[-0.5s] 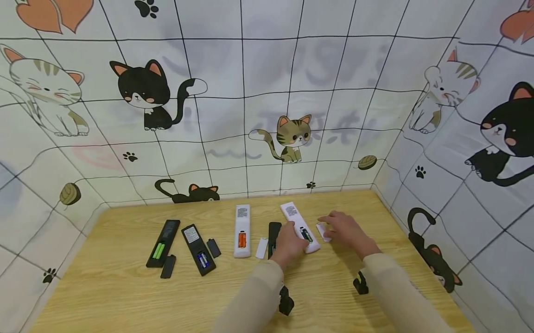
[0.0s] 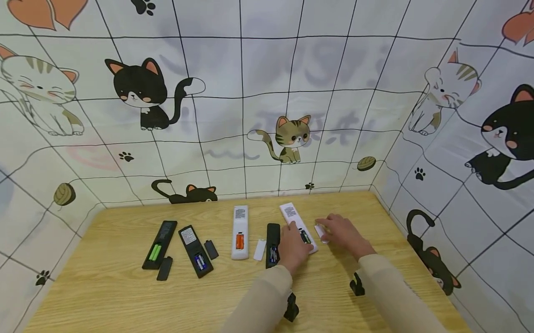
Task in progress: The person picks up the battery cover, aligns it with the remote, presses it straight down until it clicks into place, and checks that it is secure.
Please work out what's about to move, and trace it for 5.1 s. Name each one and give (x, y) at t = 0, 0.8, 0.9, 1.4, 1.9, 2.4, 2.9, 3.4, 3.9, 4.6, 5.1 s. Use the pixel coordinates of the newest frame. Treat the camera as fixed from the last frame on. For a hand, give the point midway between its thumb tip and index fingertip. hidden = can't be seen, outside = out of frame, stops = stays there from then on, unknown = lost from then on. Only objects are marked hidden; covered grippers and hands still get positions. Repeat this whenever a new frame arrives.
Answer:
white remote control: (299, 227) (300, 225) (300, 224) (308, 224) (312, 225) (312, 228) (314, 227) (298, 222) (271, 232) (255, 252) (254, 252)
white battery cover: (321, 233) (325, 234) (325, 234) (331, 234) (333, 234) (335, 235) (336, 237) (330, 237) (314, 241) (291, 256) (286, 258)
left hand: (306, 233) (313, 236) (313, 236) (312, 237) (314, 232) (309, 229) (309, 227) (297, 226) (271, 238) (254, 256) (253, 256)
right hand: (322, 229) (326, 233) (326, 233) (332, 233) (335, 233) (337, 234) (338, 232) (332, 230) (314, 236) (294, 250) (288, 253)

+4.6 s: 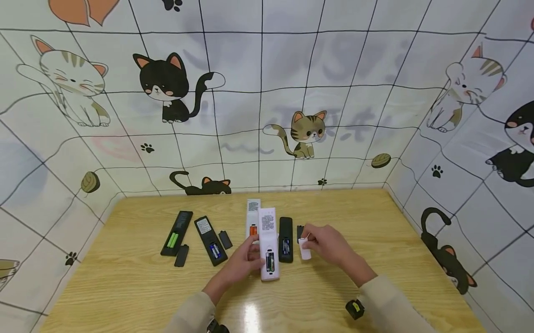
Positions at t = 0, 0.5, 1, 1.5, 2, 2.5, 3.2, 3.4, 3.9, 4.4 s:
white battery cover: (305, 249) (299, 250) (282, 254) (271, 259) stops
right hand: (307, 244) (302, 246) (284, 249) (273, 252) (272, 254) (271, 257) (271, 257) (271, 257) (272, 257) (275, 244)

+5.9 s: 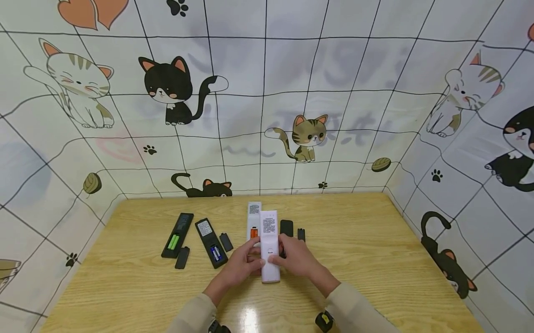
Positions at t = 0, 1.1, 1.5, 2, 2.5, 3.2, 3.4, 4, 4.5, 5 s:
white remote control: (270, 246) (274, 249) (282, 246) (292, 240) (310, 236) (324, 231) (328, 234) stops
white battery cover: (271, 265) (273, 262) (278, 259) (285, 250) (303, 247) (322, 247) (328, 251) stops
left hand: (267, 249) (269, 248) (274, 242) (282, 235) (300, 233) (321, 233) (325, 236) (331, 241) (327, 243) (326, 245)
right hand: (275, 252) (279, 252) (281, 247) (297, 232) (328, 224) (344, 221) (346, 220) (348, 223) (344, 226) (342, 229)

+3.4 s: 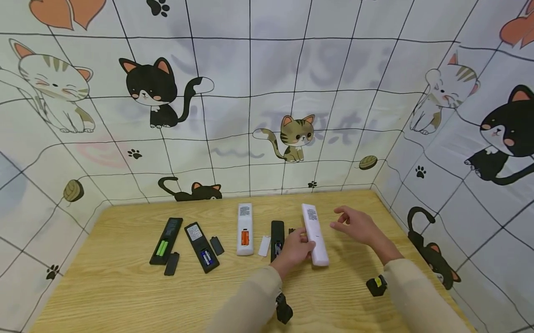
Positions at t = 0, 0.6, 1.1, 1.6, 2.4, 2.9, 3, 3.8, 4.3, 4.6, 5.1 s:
white remote control: (315, 235) (319, 237) (318, 238) (317, 239) (310, 218) stops
left hand: (316, 235) (321, 240) (317, 242) (316, 244) (292, 226) (280, 222) (279, 223) (281, 229) stops
right hand: (336, 218) (338, 221) (334, 225) (332, 227) (319, 229) (303, 234) (301, 235) (296, 235) stops

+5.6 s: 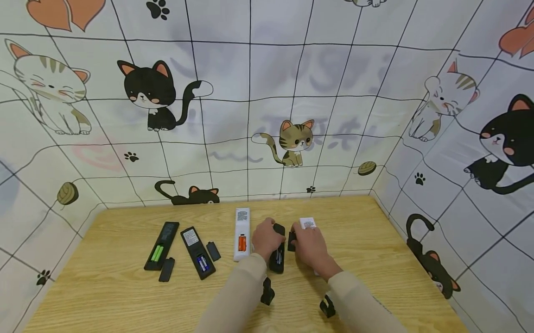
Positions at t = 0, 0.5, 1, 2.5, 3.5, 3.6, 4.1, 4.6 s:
black remote control: (278, 249) (279, 245) (272, 248) (251, 263) (249, 264) stops
black battery cover: (292, 241) (295, 239) (294, 241) (273, 260) (256, 266) (256, 266) (254, 270) (253, 272)
left hand: (282, 230) (282, 224) (278, 222) (254, 235) stops
right hand: (296, 238) (299, 233) (298, 236) (275, 255) (258, 262) (258, 263) (257, 268) (257, 268)

